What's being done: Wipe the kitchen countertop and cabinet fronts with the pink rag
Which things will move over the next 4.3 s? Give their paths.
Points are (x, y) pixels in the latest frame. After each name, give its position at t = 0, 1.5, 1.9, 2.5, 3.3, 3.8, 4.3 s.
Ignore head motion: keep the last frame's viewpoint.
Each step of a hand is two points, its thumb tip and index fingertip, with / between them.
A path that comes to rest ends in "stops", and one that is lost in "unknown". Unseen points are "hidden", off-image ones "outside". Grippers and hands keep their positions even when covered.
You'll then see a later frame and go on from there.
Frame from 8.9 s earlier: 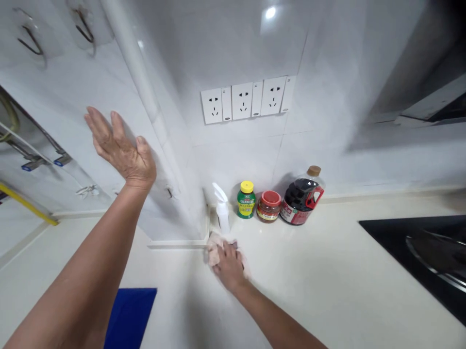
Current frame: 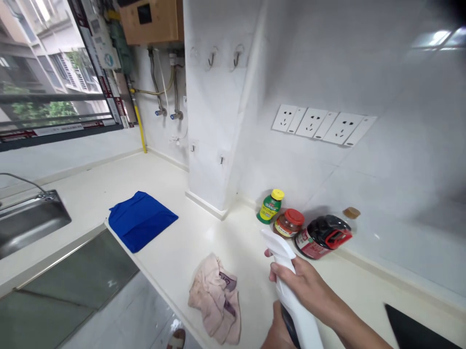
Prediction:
pink rag: (216, 299) (216, 299) (216, 299) (211, 297) (198, 285) (210, 293) (211, 298)
white spray bottle: (293, 296) (244, 194) stops
right hand: (271, 262)/(266, 264) (239, 195)/(244, 194) (236, 194)/(245, 191) (223, 336)/(223, 296) (236, 315)/(239, 324) (266, 311)/(269, 323) (250, 336)/(244, 319)

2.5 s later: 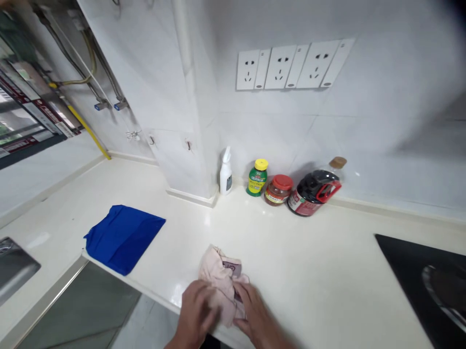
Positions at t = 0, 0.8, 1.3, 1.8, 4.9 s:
pink rag: (224, 283) (208, 279) (221, 283) (224, 286) (311, 289)
left hand: (211, 307)/(209, 289) (178, 273)/(183, 266) (191, 277)/(190, 267) (183, 302)/(172, 295) (200, 283)/(201, 277)
right hand: (243, 325)/(233, 286) (249, 305)/(255, 310) (277, 295)/(283, 303) (268, 318)/(258, 304) (321, 264)/(313, 260)

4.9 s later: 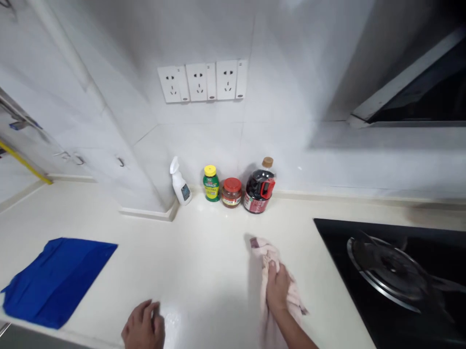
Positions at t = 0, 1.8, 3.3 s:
pink rag: (275, 286) (174, 268) (216, 237)
left hand: (153, 315)/(157, 307) (155, 328)/(154, 313) unknown
right hand: (268, 263)/(266, 260) (145, 272)/(148, 259) (211, 220)/(211, 213)

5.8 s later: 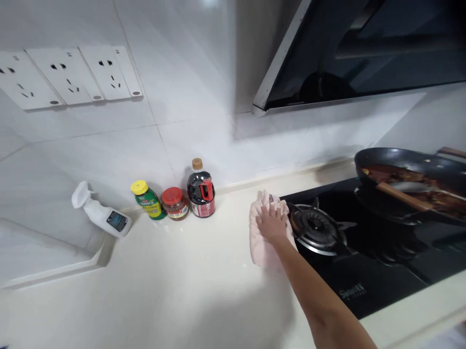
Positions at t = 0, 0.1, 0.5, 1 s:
pink rag: (268, 233) (274, 258) (309, 334) (251, 276)
right hand: (255, 238)/(259, 229) (256, 257)/(258, 243) (301, 345)/(300, 313) (231, 258)/(231, 243)

